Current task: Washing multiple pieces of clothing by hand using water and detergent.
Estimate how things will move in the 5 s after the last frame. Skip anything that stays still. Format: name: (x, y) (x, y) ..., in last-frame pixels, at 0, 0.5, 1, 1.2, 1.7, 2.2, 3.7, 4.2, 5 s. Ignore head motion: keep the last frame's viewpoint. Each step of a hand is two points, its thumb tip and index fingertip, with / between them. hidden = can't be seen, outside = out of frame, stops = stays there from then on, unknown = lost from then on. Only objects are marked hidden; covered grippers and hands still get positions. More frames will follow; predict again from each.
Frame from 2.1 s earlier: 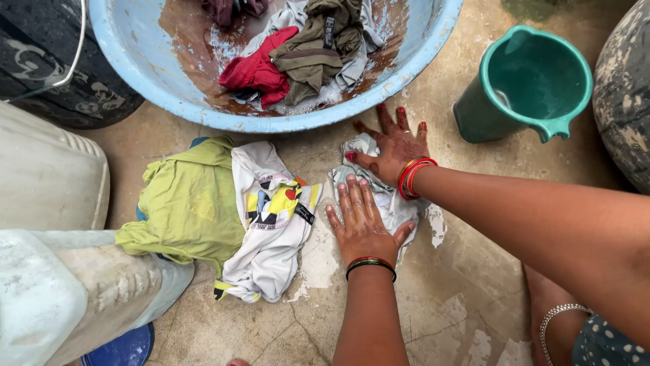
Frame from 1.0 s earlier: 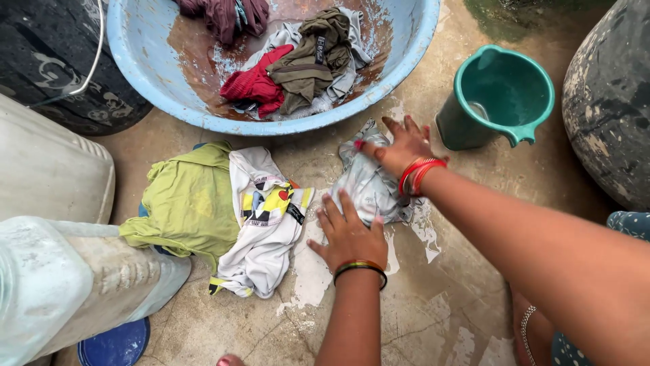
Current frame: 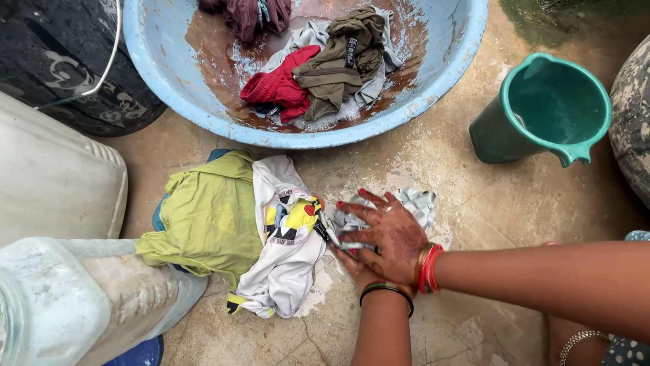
white floral-print cloth: (391, 210) (383, 212) (373, 199) (390, 223) (397, 203) (385, 197) outside outside outside
left hand: (406, 250)/(380, 216) (416, 252)/(388, 215) (409, 247)/(378, 216) (407, 271)/(381, 214) (395, 249)/(378, 216) (403, 243)/(378, 210) outside outside outside
right hand: (361, 256)/(340, 240) (373, 243)/(347, 226) (348, 199)/(338, 166) (383, 258)/(363, 243) (358, 226)/(346, 206) (355, 192)/(351, 153) outside outside outside

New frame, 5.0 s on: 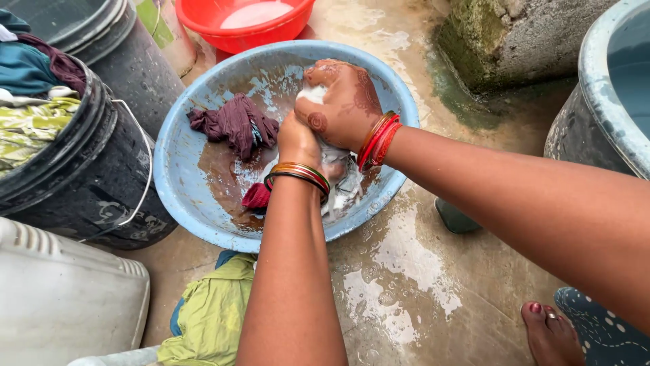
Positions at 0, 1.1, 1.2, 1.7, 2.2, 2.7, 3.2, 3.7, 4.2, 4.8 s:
white floral-print cloth: (313, 99) (296, 107) (314, 106) (323, 104) (196, 178) (190, 339) (210, 329) (186, 346) stops
dark olive garment: (319, 181) (319, 181) (319, 181) (319, 181) (319, 181) (319, 181) (319, 181) (297, 161) (308, 138) (303, 97)
left hand: (304, 99)/(328, 103) (302, 99)/(306, 115) (300, 103)/(308, 117) (309, 127)/(311, 131) (231, 165)/(175, 139) (139, 330)/(152, 291) (192, 319)/(181, 281) (262, 184)/(251, 175) (311, 196)/(291, 155) (288, 109)/(275, 83)
right hand: (301, 101)/(310, 75) (319, 94)/(319, 93) (322, 98)/(323, 102) (314, 106)/(324, 103) (234, 180)/(245, 130) (257, 268)/(274, 264) (276, 259)/(297, 266) (309, 188)/(298, 153) (314, 191)/(296, 152) (294, 96)/(304, 63)

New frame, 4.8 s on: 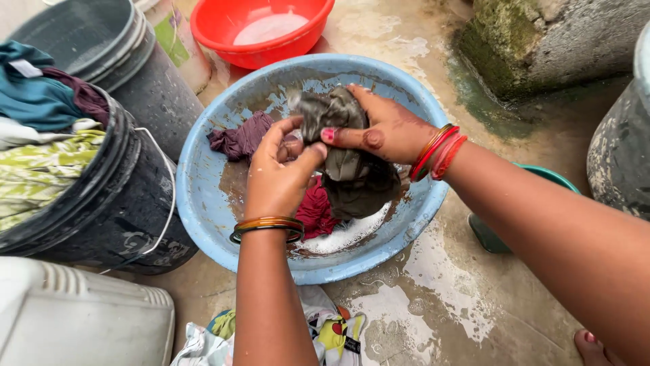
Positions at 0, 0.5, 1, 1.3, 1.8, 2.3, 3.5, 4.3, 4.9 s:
dark olive garment: (347, 153) outside outside outside outside outside (470, 360) (451, 314) (401, 292)
green plastic mug: (520, 203) (520, 203) (520, 203) (520, 203) (520, 203) (520, 203) (467, 265) (513, 209) (513, 209)
left hand: (321, 152)/(304, 124) (422, 208)/(423, 216) (499, 264)/(474, 232) (549, 247)/(518, 230) outside/(405, 350) (412, 295)/(377, 274) (458, 341)/(439, 298) (435, 342)/(385, 301) (446, 354)/(402, 326)
right hand: (330, 142)/(334, 100) (459, 245)/(460, 223) (516, 254)/(478, 239) (469, 307)/(449, 279) (496, 277)/(459, 266) (481, 263)/(455, 228) (476, 270)/(451, 250) (405, 290)/(441, 248) (397, 321)/(377, 279)

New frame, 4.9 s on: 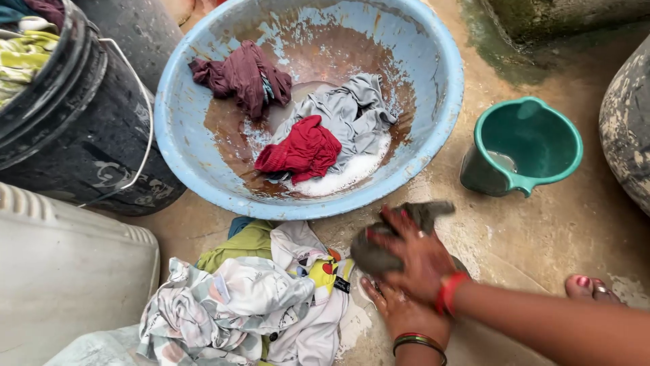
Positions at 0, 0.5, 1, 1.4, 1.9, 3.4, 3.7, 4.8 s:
dark olive garment: (396, 244) (411, 273) (408, 276) (409, 258) (392, 228) (406, 248) (399, 249) (406, 256)
left hand: (435, 314)/(392, 287) (437, 298)/(411, 263) (436, 301)/(411, 263) (444, 305)/(407, 269) (431, 283)/(385, 254) (438, 294)/(398, 258) (435, 292)/(394, 259) (433, 291)/(400, 256)
right hand: (387, 280)/(368, 238) (398, 311)/(373, 273) (399, 318)/(369, 288) (402, 297)/(376, 266) (374, 238)/(366, 203) (381, 276)/(364, 243) (377, 266)/(362, 236) (389, 286)/(368, 258)

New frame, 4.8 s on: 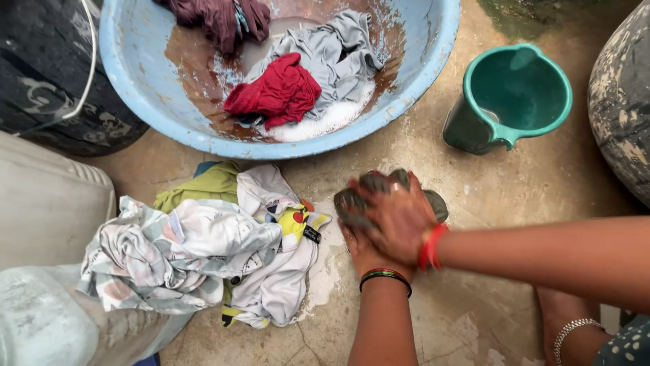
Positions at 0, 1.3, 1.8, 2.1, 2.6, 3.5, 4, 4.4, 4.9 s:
dark olive garment: (384, 203) (397, 193) (382, 209) (379, 209) (381, 206) (380, 203) (385, 207) (381, 203) (388, 210)
left hand: (408, 238)/(378, 204) (392, 206)/(361, 192) (406, 256)/(406, 251) (407, 246)/(341, 218) (422, 239)/(377, 204) (415, 236)/(366, 200) (419, 245)/(364, 211) (421, 242)/(376, 208) (412, 242)/(379, 203)
right hand: (365, 230)/(346, 204) (381, 164)/(379, 171) (427, 124)/(415, 147) (355, 190)/(383, 131) (357, 210)/(369, 162) (367, 215)/(355, 199) (350, 197)/(343, 176) (352, 208)/(337, 177) (363, 237)/(345, 212)

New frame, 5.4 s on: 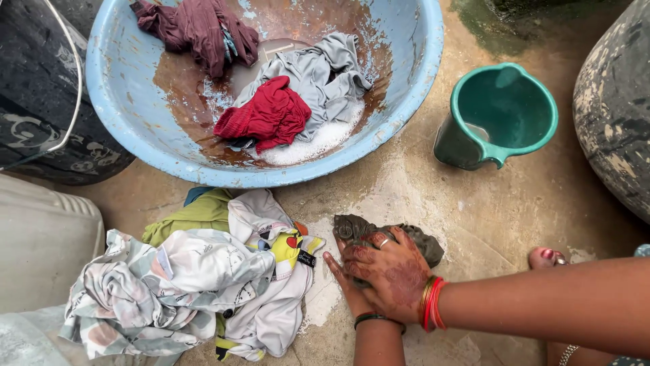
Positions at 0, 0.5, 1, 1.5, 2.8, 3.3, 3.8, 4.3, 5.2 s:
dark olive garment: (386, 242) (384, 238) (384, 234) (385, 230) (379, 217) (378, 220) (380, 223) (381, 219) (372, 219)
left hand: (391, 263)/(365, 226) (398, 265)/(370, 230) (398, 260)/(364, 228) (413, 263)/(353, 228) (395, 254)/(365, 222) (412, 255)/(350, 227) (414, 256)/(352, 219) (410, 250)/(357, 218) (409, 244)/(363, 208)
right hand: (365, 287)/(346, 266) (359, 277)/(342, 245) (350, 260)/(338, 222) (332, 210)/(336, 174) (346, 244)/(339, 222) (334, 205)/(340, 169) (336, 199)/(345, 161) (340, 198)/(347, 160) (331, 243)/(326, 220)

